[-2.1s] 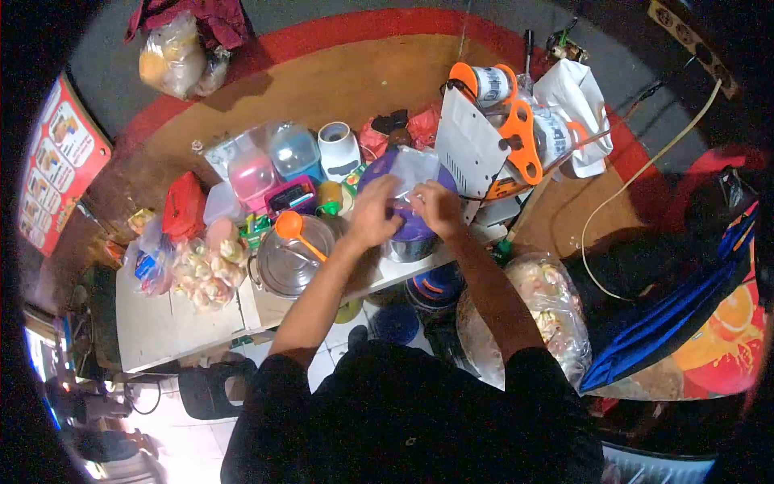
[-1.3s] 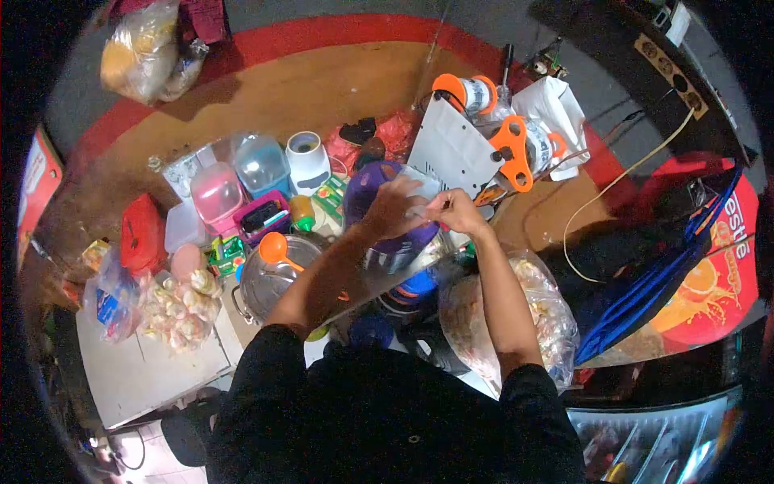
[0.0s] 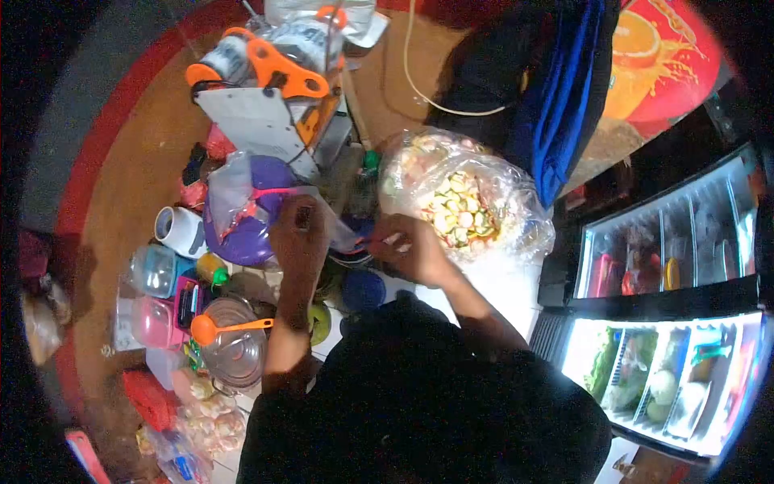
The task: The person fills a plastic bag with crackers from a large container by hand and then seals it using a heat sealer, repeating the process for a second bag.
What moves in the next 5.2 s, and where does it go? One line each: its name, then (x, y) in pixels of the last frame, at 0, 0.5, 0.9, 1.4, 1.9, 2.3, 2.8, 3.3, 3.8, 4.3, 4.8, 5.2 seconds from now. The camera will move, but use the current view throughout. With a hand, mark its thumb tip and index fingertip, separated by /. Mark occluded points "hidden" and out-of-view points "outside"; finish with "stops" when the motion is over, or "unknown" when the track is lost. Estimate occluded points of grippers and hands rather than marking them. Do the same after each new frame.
small clear plastic bag: (336, 227) (455, 224) (459, 211) (468, 215) (468, 209) (449, 209) (440, 214) (464, 208) (461, 209) (455, 205) (439, 215) (442, 212)
yellow-edged crackers: hidden hidden hidden (492, 197) (479, 207) hidden hidden hidden hidden hidden hidden hidden
handful of colorful-edged crackers: hidden hidden hidden hidden hidden hidden (456, 203) (496, 197) (485, 199) hidden hidden hidden
left hand: (316, 206)/(312, 203) (448, 201)/(456, 190) (452, 189)/(450, 185) (469, 181)/(465, 180) (474, 197)/(472, 195) (443, 190)/(447, 184) (444, 193)/(441, 187) (471, 184)/(471, 179) (466, 184)/(462, 183) (451, 182)/(449, 184) (436, 194)/(434, 192) (437, 192)/(436, 191)
right hand: (375, 249)/(378, 242) (412, 210)/(415, 193) (462, 202)/(463, 191) (495, 201)/(501, 202) (482, 208)/(490, 205) (450, 218)/(451, 197) (452, 216)/(454, 200) (502, 209)/(509, 190) (490, 209)/(492, 199) (474, 209)/(473, 195) (439, 233)/(441, 204) (456, 221)/(456, 207)

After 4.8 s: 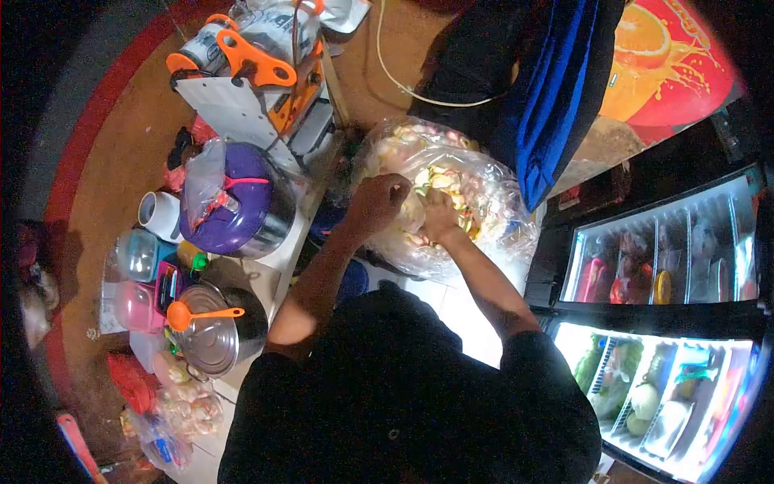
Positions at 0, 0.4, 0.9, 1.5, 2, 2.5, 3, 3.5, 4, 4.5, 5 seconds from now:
small clear plastic bag: (410, 212) (413, 209) (438, 202) (440, 207) (436, 211) (444, 220) (441, 189) (432, 199) (422, 200) (375, 161) (351, 175)
handful of colorful-edged crackers: hidden hidden (477, 193) (450, 204) hidden hidden hidden hidden hidden hidden hidden
left hand: (408, 189)/(407, 187) (409, 187)/(409, 186) (430, 183)/(430, 181) (442, 188)/(437, 189) (431, 186)/(431, 186) (441, 171)/(426, 156) (437, 214)/(430, 180) (425, 237)/(444, 207) (425, 236)/(443, 196) (390, 214)/(383, 178) (374, 205)/(356, 177)
right hand: (416, 228)/(420, 198) (435, 217)/(436, 201) (479, 197)/(486, 183) (451, 208)/(457, 191) (457, 208)/(456, 199) (454, 208)/(461, 205) (466, 188)/(470, 181) (453, 163)/(454, 162) (432, 176)/(435, 173) (438, 186)/(437, 179) (398, 232)/(393, 201)

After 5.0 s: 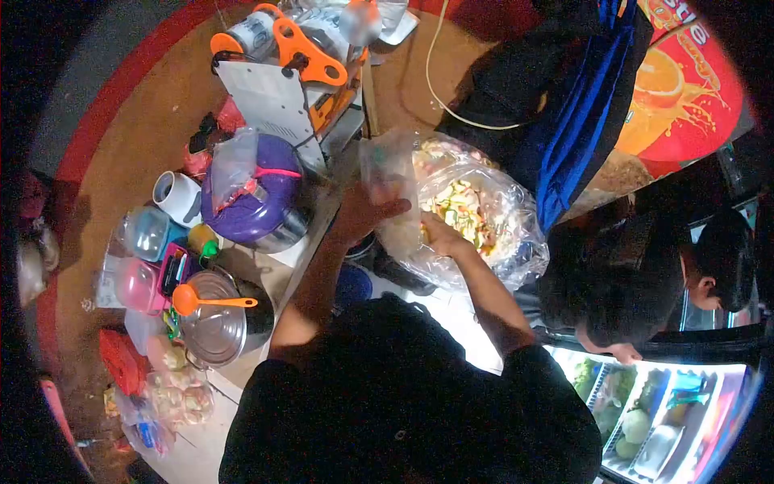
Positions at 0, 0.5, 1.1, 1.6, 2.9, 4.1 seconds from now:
small clear plastic bag: (389, 179) (380, 167) (474, 191) (477, 192) (449, 187) (461, 191)
handful of colorful-edged crackers: hidden (427, 229) (552, 175) (524, 187) hidden hidden
left hand: (410, 210)/(393, 182) (409, 201)/(389, 177) (466, 221)/(456, 179) (476, 212)/(461, 177) (462, 224)/(457, 185) (466, 221)/(453, 182)
right hand: (417, 242)/(415, 212) (424, 239)/(424, 218) (534, 184)/(561, 157) (515, 198)/(528, 161) (434, 255)/(438, 225) (494, 168)/(498, 156)

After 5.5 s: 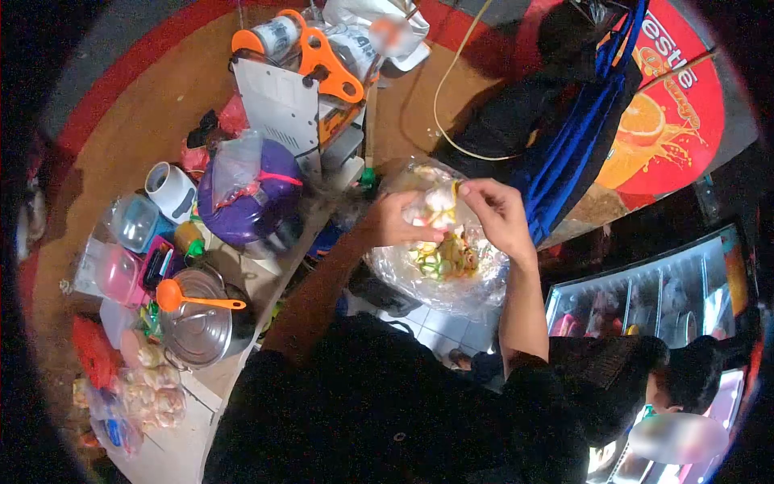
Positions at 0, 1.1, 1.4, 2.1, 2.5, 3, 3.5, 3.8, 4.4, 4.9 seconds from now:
small clear plastic bag: (435, 203) (282, 176) (266, 184) (272, 183) (274, 187) (308, 191) (364, 193) (377, 190) (446, 208) (478, 213)
handful of colorful-edged crackers: hidden hidden hidden hidden hidden hidden hidden hidden (495, 220) (481, 213)
left hand: (438, 239)/(434, 208) (320, 202)/(310, 174) (303, 203)/(294, 175) (307, 197)/(268, 158) (310, 211)/(300, 189) (339, 221)/(324, 193) (380, 235)/(368, 193) (394, 225)/(385, 192) (448, 238)/(441, 188) (472, 236)/(468, 194)
right hand: (457, 201)/(460, 191) (288, 150)/(295, 147) (272, 158)/(282, 155) (263, 144)/(274, 145) (282, 161)/(282, 144) (417, 246)/(421, 236) (405, 266)/(399, 239) (407, 260)/(406, 236) (484, 231)/(503, 206) (506, 217)/(513, 195)

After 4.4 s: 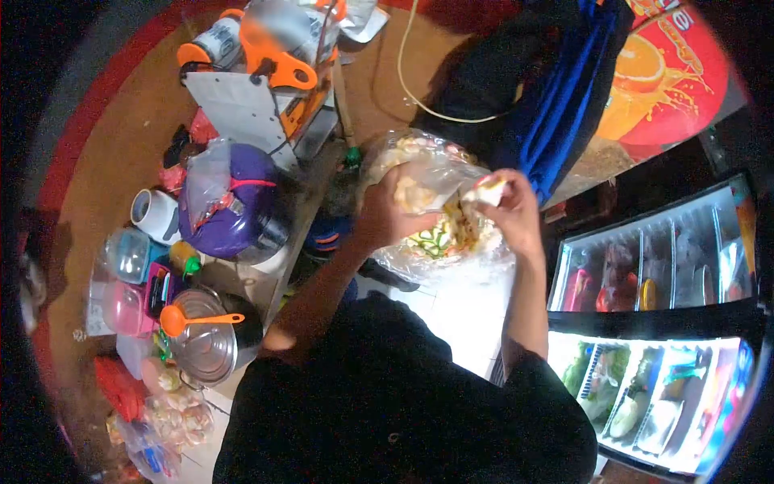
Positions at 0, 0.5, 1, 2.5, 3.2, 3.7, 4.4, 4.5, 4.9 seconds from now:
small clear plastic bag: (426, 188) (461, 190) (459, 189) (215, 342) (188, 442) (201, 434) (185, 446) stops
handful of colorful-edged crackers: (486, 191) (467, 188) hidden hidden hidden hidden hidden hidden hidden
left hand: (436, 218)/(420, 164) (463, 212)/(452, 166) (460, 209)/(451, 163) (204, 404)/(191, 356) (197, 451)/(184, 457) (201, 446)/(197, 451) (184, 445)/(177, 451) (173, 411)/(162, 414) (225, 202)/(210, 191)
right hand: (476, 205)/(494, 174) (497, 189)/(502, 162) (486, 176)/(482, 167) (296, 225)/(303, 242) (247, 363)/(266, 367) (242, 359)/(242, 348) (215, 200)/(218, 190) (221, 195)/(225, 188) (225, 193)/(229, 186)

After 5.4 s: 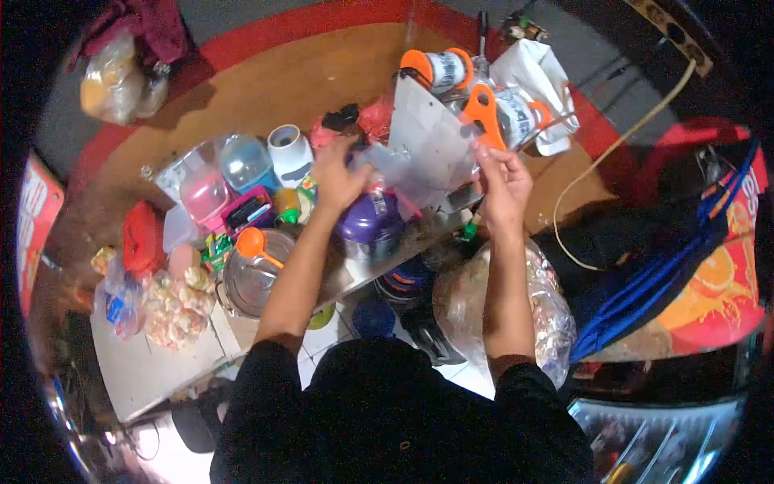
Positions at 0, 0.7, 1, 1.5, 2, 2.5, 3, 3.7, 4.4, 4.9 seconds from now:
small clear plastic bag: (438, 163) (391, 297) (374, 329) (439, 340) (548, 340) (534, 335) (529, 343) (543, 340) (519, 316) (532, 311)
left hand: (363, 156)/(357, 149) (382, 276)/(380, 269) (359, 309)/(363, 303) (441, 317)/(445, 312) (562, 304)/(561, 299) (546, 311)/(550, 303) (548, 319)/(547, 314) (547, 312)/(545, 309) (526, 291)/(522, 286) (534, 294)/(532, 287)
right hand: (481, 152)/(483, 153) (394, 326)/(397, 327) (501, 316)/(508, 312) (474, 333)/(476, 313) (498, 326)/(507, 305) (559, 354)/(581, 328) (557, 345)/(559, 334) (564, 336)/(568, 327) (466, 328)/(465, 308) (529, 340)/(535, 324)

